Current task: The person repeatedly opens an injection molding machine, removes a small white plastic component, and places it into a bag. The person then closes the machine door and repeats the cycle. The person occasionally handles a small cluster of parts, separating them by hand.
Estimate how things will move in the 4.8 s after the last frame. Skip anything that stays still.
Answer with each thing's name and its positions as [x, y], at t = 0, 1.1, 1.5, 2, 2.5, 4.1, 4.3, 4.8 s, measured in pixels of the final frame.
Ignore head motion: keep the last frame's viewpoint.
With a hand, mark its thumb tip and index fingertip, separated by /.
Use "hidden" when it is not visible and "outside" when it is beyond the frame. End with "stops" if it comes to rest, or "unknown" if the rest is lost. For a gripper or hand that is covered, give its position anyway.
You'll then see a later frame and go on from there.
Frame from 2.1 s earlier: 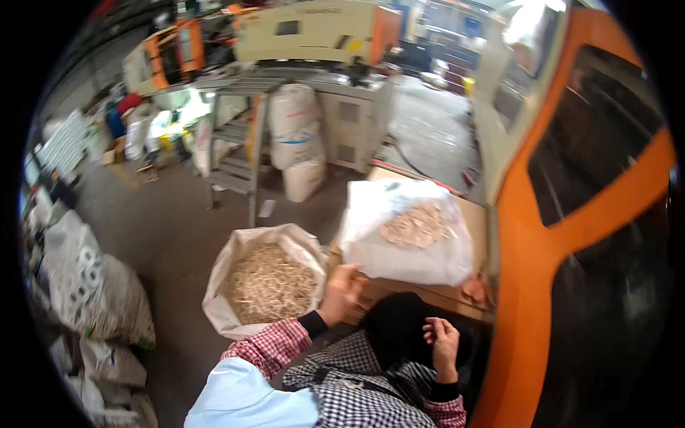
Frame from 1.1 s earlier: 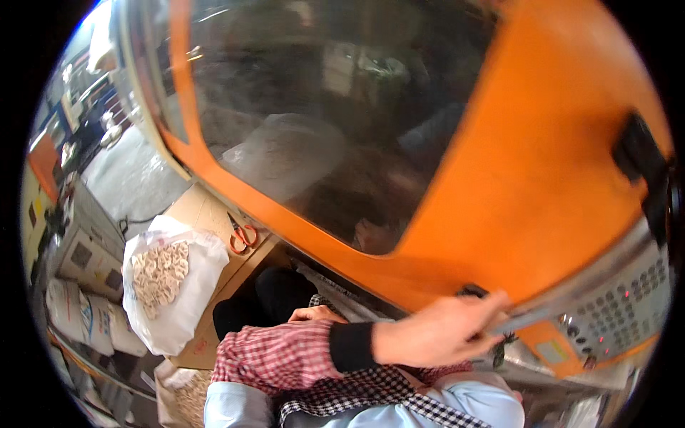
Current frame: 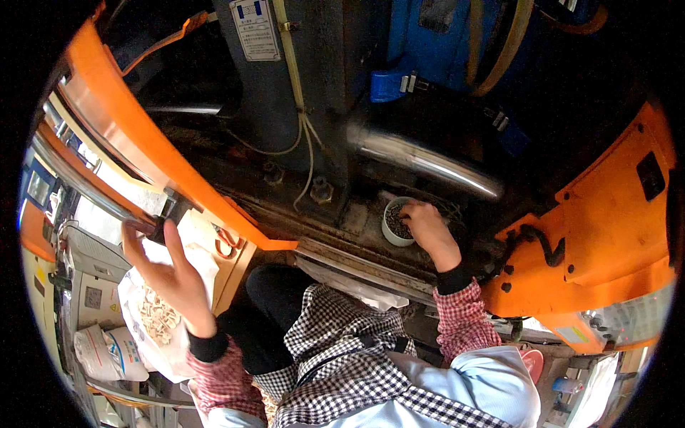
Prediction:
orange sliding machine door with window: [139, 150] [81, 117] stops
white plastic runner with sprue: hidden hidden [397, 8] [397, 8] outside [199, 305] stops
left hand: [163, 226]/[132, 219] [398, 210]/[397, 213] [403, 217]/[395, 224] [416, 221]/[404, 231] [412, 224]/[407, 226] [267, 251]/[282, 258] [292, 225]/[305, 216] [309, 225]/[323, 227]
right hand: [406, 220]/[403, 212] [425, 186]/[419, 177] [396, 80]/[396, 73] [407, 5]/[403, 5] outside/[402, 0] [287, 244]/[285, 238] [340, 102]/[337, 99] [384, 15]/[386, 17]

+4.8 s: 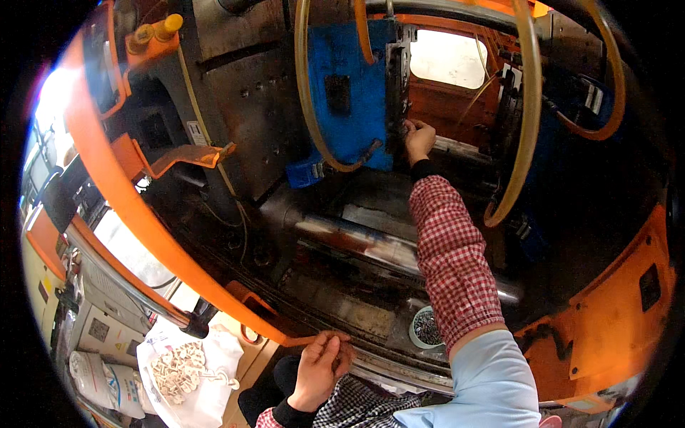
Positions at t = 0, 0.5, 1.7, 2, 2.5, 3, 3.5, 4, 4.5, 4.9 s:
left hand: [337, 337]/[349, 340] [339, 335]/[352, 338] [318, 290]/[337, 306] [317, 288]/[338, 298] [328, 317]/[346, 329] [330, 320]/[345, 327] [315, 309]/[331, 318] [316, 299]/[336, 298] [329, 324]/[341, 318] [329, 323]/[341, 317]
right hand: [411, 122]/[412, 123] [408, 119]/[412, 121] [336, 305]/[334, 291] [343, 279]/[342, 274] [413, 104]/[414, 106] [403, 109]/[406, 102] [352, 205]/[352, 202] [349, 230]/[346, 227] [412, 83]/[415, 85] [407, 89]/[408, 81]

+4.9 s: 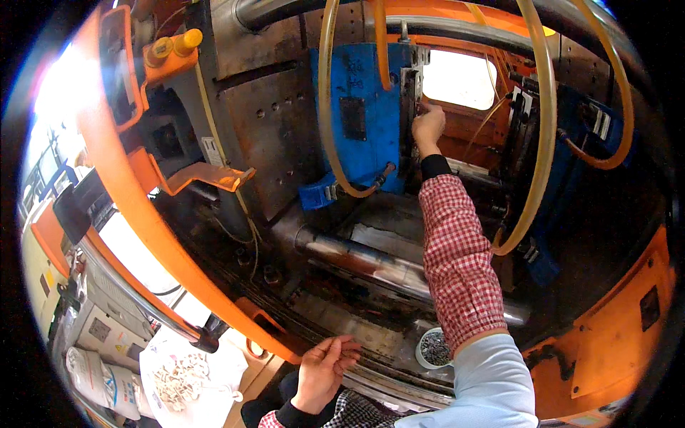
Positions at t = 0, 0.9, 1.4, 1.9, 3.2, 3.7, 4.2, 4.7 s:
orange sliding machine door with window: [134, 230] [134, 230] [134, 230] [132, 222] [161, 207] [227, 279] [369, 324] [340, 346]
left hand: [339, 342]/[352, 337] [324, 333]/[347, 341] [240, 374]/[202, 349] [196, 324]/[156, 313] [231, 324]/[220, 313] outside/[447, 427] outside outside
right hand: [422, 110]/[423, 102] [343, 347]/[337, 337] [434, 121]/[436, 119] [425, 84]/[429, 82] [339, 294]/[334, 283] outside/[315, 424] outside [259, 406]/[256, 400]

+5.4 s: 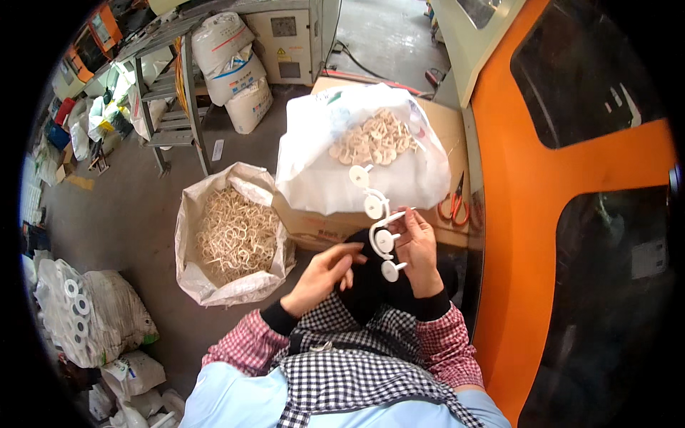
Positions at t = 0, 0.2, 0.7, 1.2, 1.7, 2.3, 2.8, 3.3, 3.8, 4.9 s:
white plastic runner with sprue: [380, 223] [358, 238] [331, 252] [340, 275] [320, 235] [321, 256] [328, 257] [349, 247] [357, 285] [346, 273]
white plastic disc with stem: [391, 271] [369, 286] [357, 280] [355, 262] hidden hidden hidden hidden hidden hidden
white plastic disc with stem: [385, 241] [361, 256] [338, 263] [335, 258] [331, 253] [349, 285] [349, 265] hidden hidden hidden
white plastic disc with stem: [360, 175] [345, 187] [297, 220] [294, 209] [290, 198] [291, 215] [299, 233] [347, 218] [360, 251] [368, 258]
white plastic disc with stem: [374, 205] [353, 219] [320, 243] [314, 234] [309, 224] hidden hidden [344, 242] [352, 272] [348, 275]
left hand: [350, 258]/[362, 253] [353, 254]/[360, 252] [332, 265]/[335, 259] [332, 276]/[341, 267] [324, 252]/[327, 247] [332, 263]/[339, 260] [329, 259]/[329, 253] [336, 256]/[339, 250] [347, 287]/[354, 269] [342, 295]/[343, 288]
right hand: [410, 209]/[398, 208] [386, 232]/[371, 229] [356, 289]/[350, 286] [359, 257]/[357, 271] [336, 247]/[329, 239] [353, 278]/[356, 271] [350, 256]/[351, 260] [365, 210]/[352, 192] [362, 259]/[362, 239] [374, 256]/[365, 253]

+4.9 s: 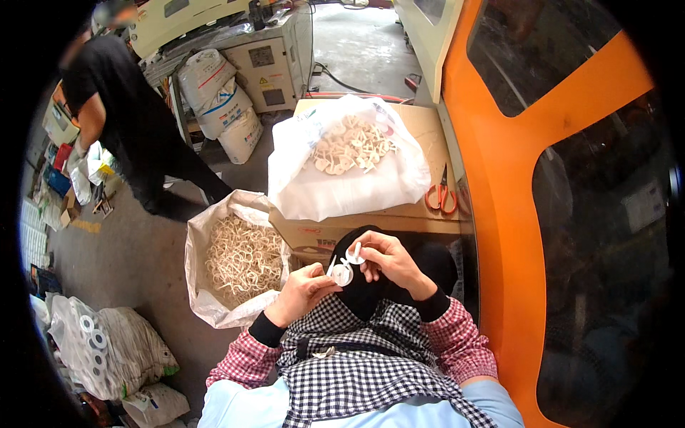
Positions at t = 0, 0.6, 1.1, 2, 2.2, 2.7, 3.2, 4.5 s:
white plastic runner with sprue: [336, 270] [313, 256] [324, 249] [330, 248] [335, 260] [326, 251] [327, 253] [258, 283]
white plastic disc with stem: [341, 274] [326, 253] [342, 253] [342, 267] [344, 274] [337, 273] [349, 278] hidden
left hand: [338, 294]/[338, 286] [323, 268]/[319, 264] [319, 264]/[321, 242] [335, 268]/[332, 264] [338, 273]/[334, 269] [330, 267]/[330, 263] [328, 262]/[327, 261] [265, 296]/[266, 298]
right hand: [360, 251]/[352, 249] [379, 165]/[380, 176] [339, 256]/[340, 243] [346, 268]/[348, 256] [346, 275]/[345, 267] [347, 274]/[342, 265] [347, 266]/[342, 268] [385, 192]/[377, 195]

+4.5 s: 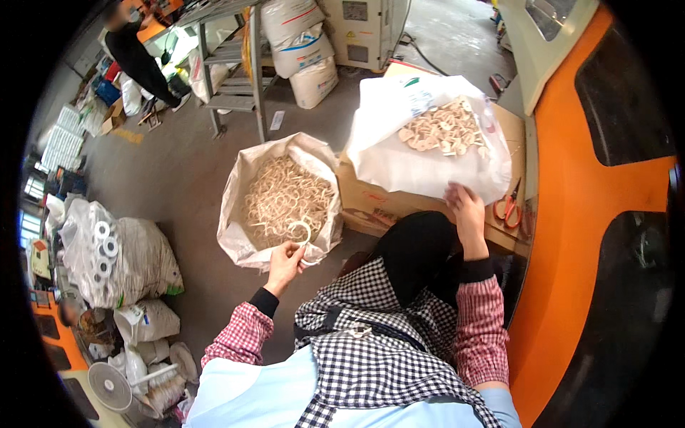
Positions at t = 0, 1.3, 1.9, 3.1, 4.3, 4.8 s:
orange sliding machine door with window: [610, 289] [620, 321] [629, 308] [633, 139] [625, 95] [625, 95]
left hand: [304, 251]/[304, 253] outside outside [609, 240]/[615, 224] [519, 255]/[530, 240] [520, 293]/[528, 284]
right hand: [460, 184]/[451, 184] [455, 280]/[446, 279] [456, 286]/[445, 285] [571, 375]/[575, 373] unknown

